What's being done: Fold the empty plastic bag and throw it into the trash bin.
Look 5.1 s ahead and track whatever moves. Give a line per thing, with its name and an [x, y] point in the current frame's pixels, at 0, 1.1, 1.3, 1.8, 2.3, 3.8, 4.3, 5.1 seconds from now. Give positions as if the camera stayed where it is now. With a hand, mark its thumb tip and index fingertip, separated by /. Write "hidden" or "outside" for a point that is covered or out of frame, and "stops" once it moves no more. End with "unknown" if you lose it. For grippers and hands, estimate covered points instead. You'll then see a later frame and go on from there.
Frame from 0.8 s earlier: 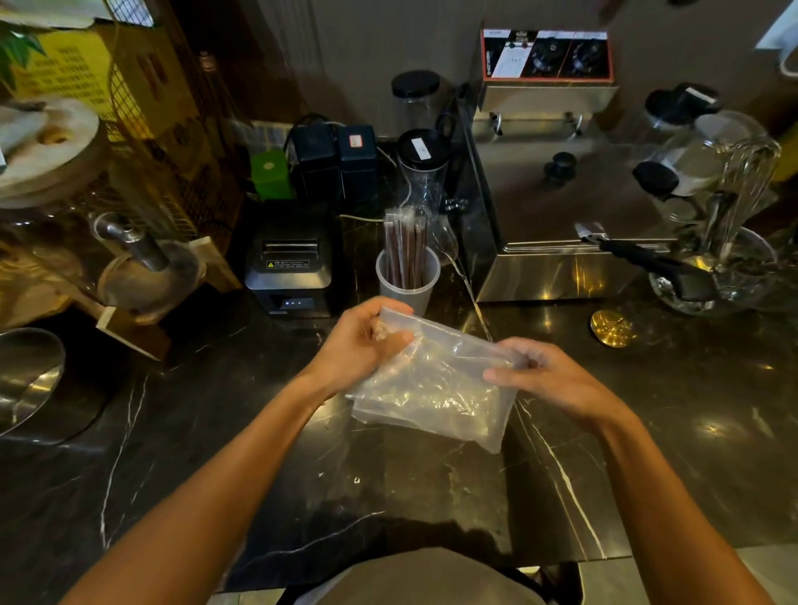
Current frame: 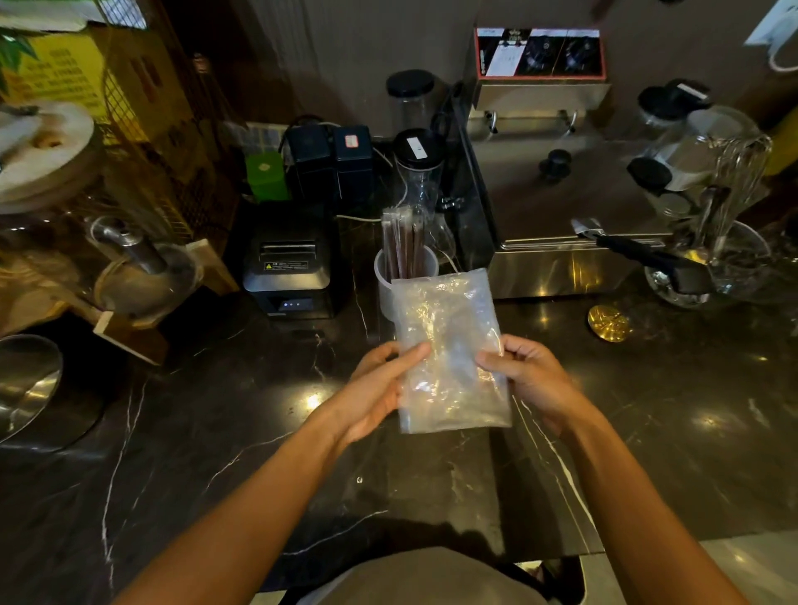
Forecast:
clear plastic bag: [450, 353] [502, 434] [504, 406] [483, 388] [471, 374] [518, 426] [564, 467] [624, 568]
left hand: [431, 349]/[431, 350] [457, 388]/[487, 387] [466, 377]/[489, 356] [460, 384]/[455, 361] [461, 392]/[448, 372] [495, 388]/[495, 373] [543, 472]/[554, 442] [594, 572]/[591, 543]
right hand: [476, 356]/[469, 350] [548, 407]/[539, 397] [576, 385]/[534, 377] [503, 407]/[496, 384] [479, 405]/[476, 386] [542, 449]/[534, 431] [589, 491]/[584, 472] outside

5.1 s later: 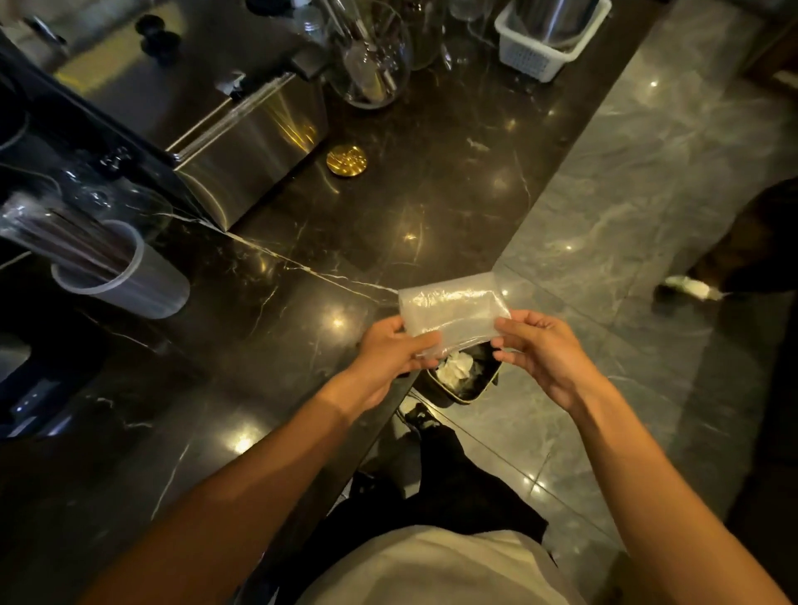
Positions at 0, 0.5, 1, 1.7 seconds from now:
clear plastic bag: [454, 314] [505, 344] [500, 360] [468, 352]
left hand: [438, 336]/[431, 321] [507, 365]/[500, 363] [495, 366]/[490, 375] [477, 374]/[466, 378]
right hand: [496, 323]/[492, 320] [544, 349]/[541, 345] [528, 358]/[523, 357] [505, 351]/[502, 353]

